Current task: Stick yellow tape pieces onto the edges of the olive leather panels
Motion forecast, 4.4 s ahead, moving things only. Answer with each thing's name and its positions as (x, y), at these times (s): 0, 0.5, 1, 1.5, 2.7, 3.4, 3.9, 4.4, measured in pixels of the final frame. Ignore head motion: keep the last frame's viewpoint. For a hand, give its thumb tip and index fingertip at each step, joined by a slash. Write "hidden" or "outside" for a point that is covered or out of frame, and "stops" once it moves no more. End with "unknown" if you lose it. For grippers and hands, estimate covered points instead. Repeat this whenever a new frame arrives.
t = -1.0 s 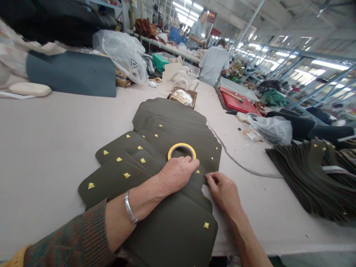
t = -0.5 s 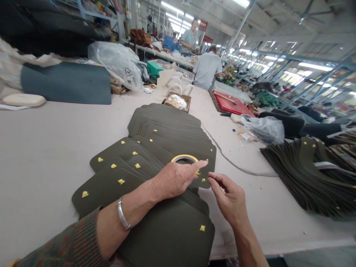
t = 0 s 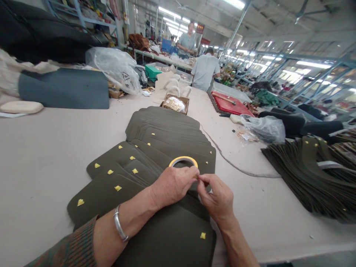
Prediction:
yellow tape roll: (183, 165) (181, 157) (179, 156) (177, 157) (187, 163) (187, 160) (184, 159) (182, 161)
left hand: (194, 178)/(196, 179) (193, 170)/(193, 172) (188, 170)/(189, 172) (187, 169)/(189, 170) (197, 179)/(202, 173) (198, 171)/(197, 176) (196, 172)/(195, 174) (193, 176)/(194, 176)
right hand: (203, 181)/(198, 182) (211, 165)/(210, 166) (206, 162)/(205, 163) (207, 165)/(205, 165) (204, 178)/(200, 180) (203, 171)/(201, 174) (216, 173)/(216, 174) (211, 177)/(211, 180)

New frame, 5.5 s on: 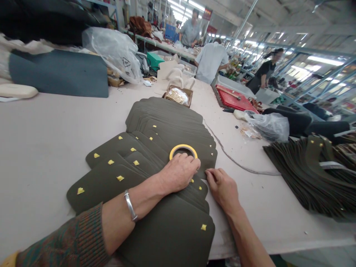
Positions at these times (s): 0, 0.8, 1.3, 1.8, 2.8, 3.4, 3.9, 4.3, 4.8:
yellow tape roll: (184, 155) (192, 160) (189, 157) (187, 152) (183, 153) (187, 150) (189, 157) (187, 155) (182, 154)
left hand: (196, 171)/(195, 170) (202, 174)/(212, 160) (201, 173)/(202, 174) (197, 169)/(197, 171) (190, 168)/(193, 170) (196, 166)/(199, 166) (199, 170)/(206, 159) (197, 170)/(198, 172) (191, 169)/(192, 171)
right hand: (209, 173)/(206, 173) (212, 177)/(208, 169) (209, 176)/(204, 175) (213, 165)/(212, 166) (209, 167)/(206, 166) (208, 174)/(204, 176) (206, 170)/(200, 169) (204, 171)/(201, 173) (210, 165)/(209, 168)

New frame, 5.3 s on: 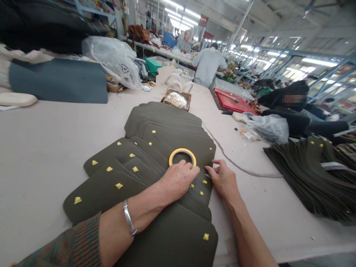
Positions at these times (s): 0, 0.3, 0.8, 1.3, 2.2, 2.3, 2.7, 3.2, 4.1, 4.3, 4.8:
yellow tape roll: (182, 159) (182, 159) (183, 159) (183, 158) (186, 160) (186, 160) (187, 160) (188, 159) (194, 155) (196, 156) (186, 154)
right hand: (208, 167)/(210, 165) (212, 171)/(209, 170) (208, 169)/(206, 171) (208, 170)/(204, 172) (206, 173)/(202, 169) (206, 178)/(202, 172) (209, 174)/(204, 170) (205, 173)/(199, 172) (211, 166)/(210, 169) (217, 162)/(216, 165) (209, 162)/(208, 166)

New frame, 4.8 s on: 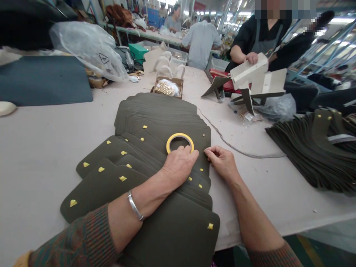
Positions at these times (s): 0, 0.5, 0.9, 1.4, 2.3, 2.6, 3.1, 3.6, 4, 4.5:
left hand: (191, 157)/(192, 159) (189, 156)/(190, 158) (189, 156)/(190, 157) (192, 151)/(194, 149) (194, 157)/(201, 154) (195, 159)/(204, 144) (197, 159)/(200, 157) (196, 156)/(195, 158) (189, 156)/(190, 157) (188, 157)/(190, 158)
right hand: (206, 150)/(205, 154) (210, 150)/(209, 153) (205, 150)/(203, 152) (209, 151)/(210, 146) (213, 159)/(209, 157) (205, 159)/(200, 154) (205, 159)/(201, 160) (207, 151)/(207, 153) (204, 156)/(203, 159) (206, 154)/(208, 149)

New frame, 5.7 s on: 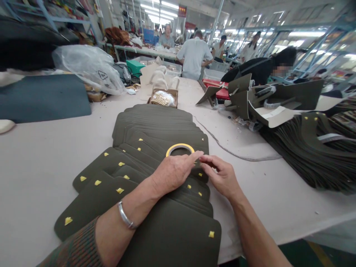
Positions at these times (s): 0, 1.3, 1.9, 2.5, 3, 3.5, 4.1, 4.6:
yellow tape roll: (180, 154) (177, 152) (175, 153) (176, 148) (180, 152) (179, 152) (180, 154) (177, 153)
left hand: (193, 165)/(200, 155) (187, 166)/(189, 167) (186, 165)/(187, 166) (187, 159)/(189, 161) (192, 162)/(198, 148) (192, 163)/(194, 161) (192, 166)/(192, 169) (186, 167)/(189, 168)
right hand: (204, 165)/(199, 160) (202, 155)/(203, 158) (204, 155)/(204, 152) (200, 161)/(198, 164) (200, 162)/(195, 157) (201, 164)/(197, 166) (206, 156)/(206, 158) (204, 160)/(202, 163)

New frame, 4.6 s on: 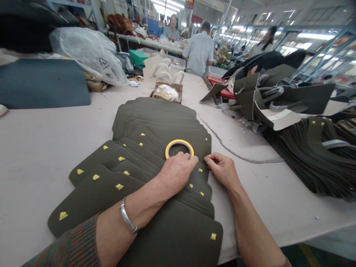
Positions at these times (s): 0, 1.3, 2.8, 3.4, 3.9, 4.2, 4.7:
yellow tape roll: (180, 151) (184, 149) (180, 148) (180, 148) (181, 147) (185, 142) (184, 148)
left hand: (189, 165)/(192, 166) (196, 161)/(201, 156) (190, 163)/(192, 164) (189, 161)/(192, 163) (192, 160)/(193, 163) (195, 153)/(198, 152) (195, 158)/(200, 144)
right hand: (207, 159)/(205, 162) (209, 162)/(206, 162) (206, 148)/(205, 152) (209, 149)/(208, 149) (207, 149)/(203, 151) (205, 164)/(203, 167) (204, 159)/(199, 155)

